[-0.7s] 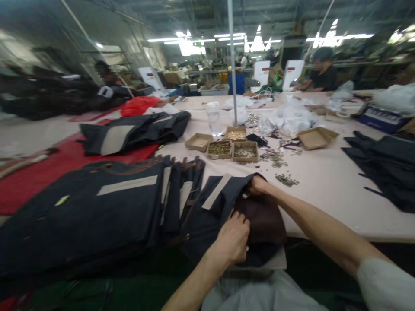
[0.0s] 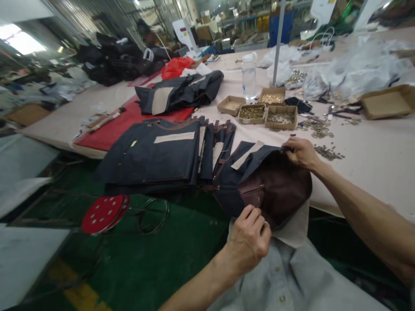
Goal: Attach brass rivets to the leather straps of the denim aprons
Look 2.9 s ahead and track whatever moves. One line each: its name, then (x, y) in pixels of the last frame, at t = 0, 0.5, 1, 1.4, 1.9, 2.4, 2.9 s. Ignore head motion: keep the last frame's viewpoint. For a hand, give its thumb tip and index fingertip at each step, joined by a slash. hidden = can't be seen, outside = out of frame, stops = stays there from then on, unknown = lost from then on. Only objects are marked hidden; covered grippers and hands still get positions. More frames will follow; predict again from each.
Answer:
navy denim apron with brown lining and beige patches: (263, 190) (267, 190) (256, 185) (266, 189) (267, 195) (269, 170) (260, 164)
left hand: (268, 232)/(269, 228) (234, 232)/(239, 230) (203, 223)/(201, 220) (248, 253)/(257, 242) (236, 216)/(232, 213) (228, 147)/(233, 146) (270, 182)/(266, 165)
right hand: (287, 152)/(282, 150) (274, 140)/(271, 139) (269, 131)/(269, 127) (286, 129)/(285, 126) (291, 178)/(280, 170) (306, 150)/(303, 156) (264, 156)/(263, 147)

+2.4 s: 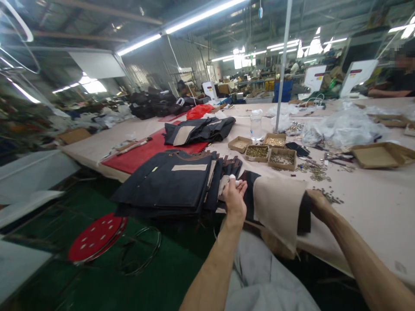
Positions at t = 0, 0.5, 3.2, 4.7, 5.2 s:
navy denim apron with brown lining and beige patches: (272, 206) (262, 204) hidden outside outside
navy denim apron with brown lining and yellow tag: (167, 180) (167, 180) (168, 192) (257, 194) (259, 217)
left hand: (238, 180)/(242, 180) (274, 218)/(271, 201) (191, 158)/(179, 159) (212, 162)/(217, 159) (217, 151)/(218, 149)
right hand: (307, 190)/(305, 195) (269, 191)/(269, 182) unknown

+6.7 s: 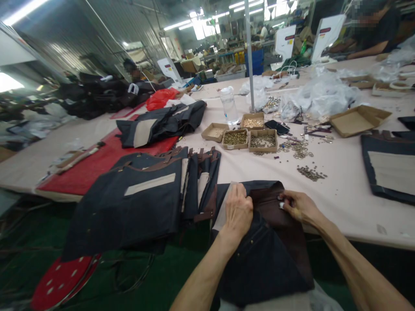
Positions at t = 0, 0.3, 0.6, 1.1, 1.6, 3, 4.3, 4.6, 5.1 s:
navy denim apron with brown lining and yellow tag: (263, 242) (261, 244) (257, 242) (256, 239) (255, 238) (247, 231) (253, 240) (253, 238) (247, 235)
small brass rivet: hidden hidden hidden hidden hidden (323, 171) (267, 199) (266, 199) (264, 197)
left hand: (245, 201)/(251, 205) (249, 204)/(248, 203) (257, 209)/(255, 194) (263, 206)/(269, 199) (263, 201)/(265, 200) (258, 196)/(266, 197) (260, 207)/(267, 203) (260, 206)/(267, 203) (254, 204)/(263, 200)
right hand: (286, 205)/(281, 201) (285, 206)/(277, 194) (283, 205)/(276, 193) (279, 199)/(275, 199) (277, 196)/(277, 195) (327, 173)/(324, 171) (272, 202)/(271, 201) (272, 201)/(268, 200) (270, 197)/(268, 197)

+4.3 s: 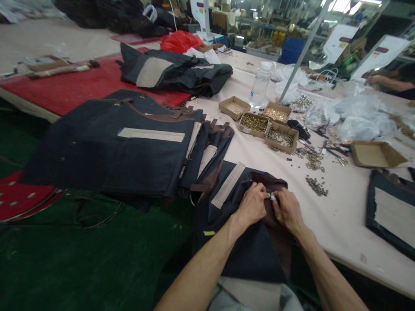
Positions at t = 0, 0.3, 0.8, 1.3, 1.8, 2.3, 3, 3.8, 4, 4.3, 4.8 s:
navy denim apron with brown lining and yellow tag: (245, 229) (245, 227) (240, 223) (246, 213) (244, 212) (247, 226) (250, 233) (249, 231) (250, 230) (252, 233) (252, 234)
small metal buckle: hidden hidden hidden hidden (320, 165) (294, 176) (266, 200) (256, 196) (254, 192) (257, 195) (264, 198)
left hand: (263, 201)/(271, 200) (263, 200)/(271, 200) (259, 195)/(269, 196) (249, 190)/(261, 190) (249, 190)/(258, 190) (260, 193)/(265, 188) (265, 198)/(265, 201) (253, 193)/(254, 195) (251, 192)/(251, 194) (256, 194)/(255, 196) (261, 198)/(263, 199)
right hand: (276, 200)/(274, 199) (276, 200)/(272, 197) (273, 194)/(271, 193) (278, 190)/(279, 186) (321, 168)/(321, 168) (296, 177)/(293, 175) (270, 199)/(268, 202) (263, 200)/(258, 196) (264, 200)/(260, 198) (264, 201)/(262, 194) (267, 202)/(265, 201)

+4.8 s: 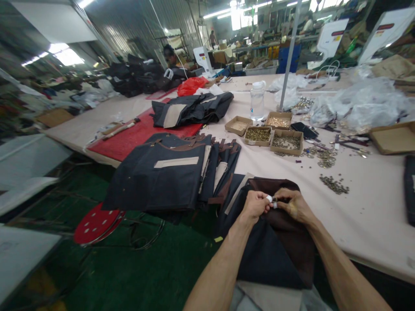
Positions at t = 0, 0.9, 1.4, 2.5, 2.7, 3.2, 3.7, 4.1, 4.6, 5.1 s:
small metal buckle: (273, 200) (282, 201) (285, 200) (283, 201) (283, 201) (281, 200) (279, 201) (278, 201) (276, 196) (277, 196)
left hand: (271, 201)/(272, 201) (280, 207)/(281, 206) (279, 203)/(279, 202) (277, 202)/(277, 201) (278, 202)/(277, 201) (278, 203)/(278, 201) (280, 206)/(278, 202) (279, 206)/(278, 201) (275, 200)/(273, 195) (277, 202)/(280, 198)
right hand: (275, 203)/(274, 203) (287, 204)/(283, 202) (290, 202)/(288, 198) (289, 204)/(287, 205) (289, 204)/(287, 206) (285, 206)/(282, 201) (282, 203)/(285, 205) (283, 203)/(286, 203) (280, 203)/(278, 199) (278, 202)/(278, 197)

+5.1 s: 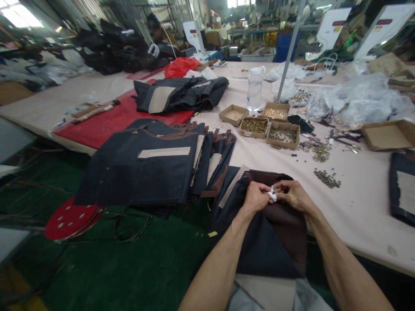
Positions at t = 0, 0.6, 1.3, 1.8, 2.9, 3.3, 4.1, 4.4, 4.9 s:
navy denim apron with brown lining and yellow tag: (260, 225) (260, 225) (261, 226) (261, 225) (260, 224) (260, 224) (250, 213) (250, 215) (251, 219)
left hand: (272, 196)/(275, 192) (265, 193)/(268, 193) (264, 189)/(265, 193) (263, 190)/(264, 192) (260, 196)/(260, 193) (262, 197)/(260, 191) (255, 192)/(266, 188) (255, 193)/(266, 189) (255, 197)/(266, 193)
right hand: (274, 197)/(273, 192) (274, 195)/(272, 191) (273, 198)/(268, 190) (274, 198)/(270, 192) (274, 194)/(272, 195) (274, 194)/(273, 194) (340, 183)/(339, 180) (340, 182)/(337, 181) (338, 186)/(340, 187)

